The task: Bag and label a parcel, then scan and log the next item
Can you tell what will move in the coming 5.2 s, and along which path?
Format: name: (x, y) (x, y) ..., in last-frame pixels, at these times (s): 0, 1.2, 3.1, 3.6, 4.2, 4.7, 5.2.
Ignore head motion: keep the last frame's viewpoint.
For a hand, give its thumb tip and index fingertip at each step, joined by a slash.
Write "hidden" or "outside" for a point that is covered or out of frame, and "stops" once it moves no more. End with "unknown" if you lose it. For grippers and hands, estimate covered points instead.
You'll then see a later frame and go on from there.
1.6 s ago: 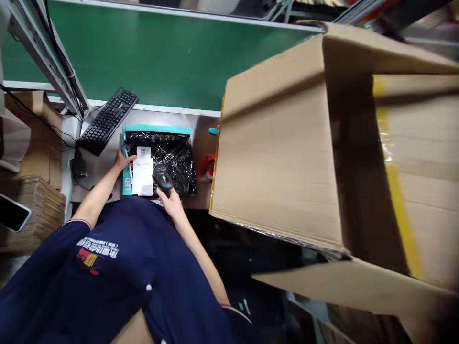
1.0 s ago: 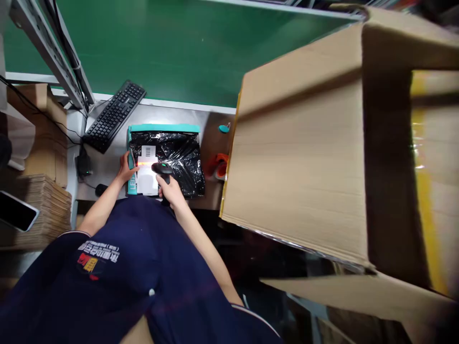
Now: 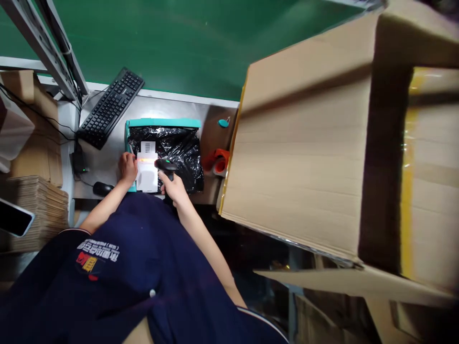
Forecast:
teal box wrapped in black plastic: (163, 156) (165, 155) hidden (188, 112) (187, 119) (163, 152) (165, 150)
black handheld barcode scanner: (166, 167) (172, 173) (265, 163) (234, 156) (212, 189) (191, 205) (208, 181)
right hand: (157, 171)/(161, 178) (162, 177)/(164, 185) (237, 176)/(247, 154) (215, 168)/(218, 159) (195, 197)/(206, 178) (182, 209)/(182, 208) (197, 185)/(209, 180)

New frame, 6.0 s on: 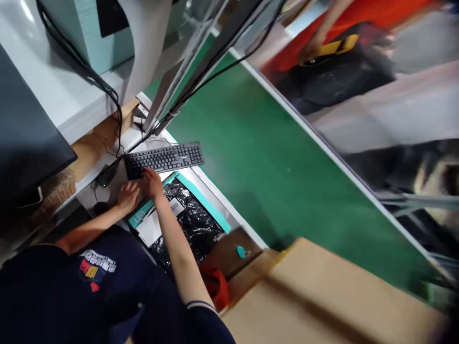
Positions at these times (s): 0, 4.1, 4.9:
left hand: (137, 197)/(141, 194) (145, 192)/(152, 178) unknown
right hand: (142, 179)/(140, 174) (164, 166)/(164, 159) (158, 174)/(152, 168)

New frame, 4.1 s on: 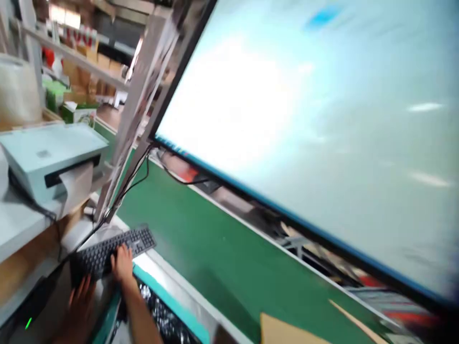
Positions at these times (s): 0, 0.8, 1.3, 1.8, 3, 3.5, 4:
right hand: (115, 254)/(115, 245) (109, 266)/(102, 259) (116, 251)/(118, 243) (114, 257)/(113, 248) (115, 261)/(113, 247) (109, 263)/(104, 260) (117, 302)/(121, 285)

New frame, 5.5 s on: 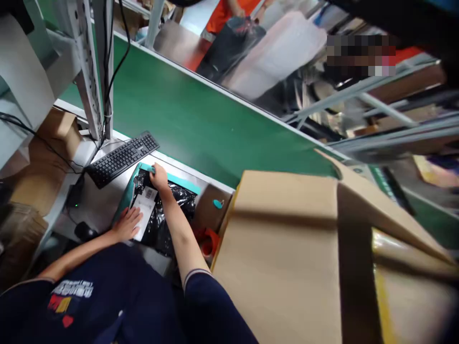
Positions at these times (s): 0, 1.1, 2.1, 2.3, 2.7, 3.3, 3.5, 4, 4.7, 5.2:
right hand: (151, 171)/(150, 166) (157, 159)/(157, 152) (161, 165)/(159, 163) (160, 165)/(157, 161) (159, 165)/(156, 158) (152, 156)/(152, 153) (150, 156)/(151, 153) (156, 154)/(160, 149) (158, 156)/(158, 150) (156, 153)/(158, 149)

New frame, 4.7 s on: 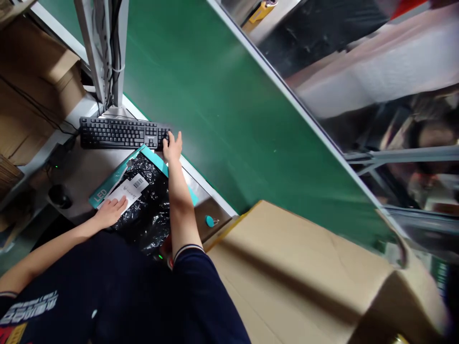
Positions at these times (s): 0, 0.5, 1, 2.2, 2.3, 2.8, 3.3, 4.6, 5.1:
right hand: (166, 140)/(169, 133) (165, 136)/(170, 132) (168, 140)/(172, 134) (164, 149)/(162, 142) (162, 148)/(160, 141) (165, 144)/(166, 140) (167, 145)/(166, 144) (163, 144)/(167, 137) (164, 144)/(164, 140)

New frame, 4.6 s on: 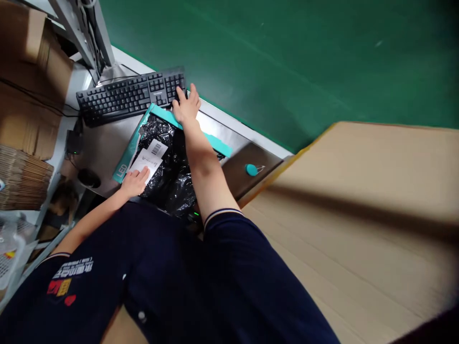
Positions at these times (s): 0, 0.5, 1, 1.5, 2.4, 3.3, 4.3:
right hand: (176, 97)/(179, 87) (176, 97)/(176, 92) (178, 100)/(178, 88) (181, 102)/(178, 96) (175, 106)/(173, 93) (178, 98)/(177, 86) (171, 103)/(168, 96)

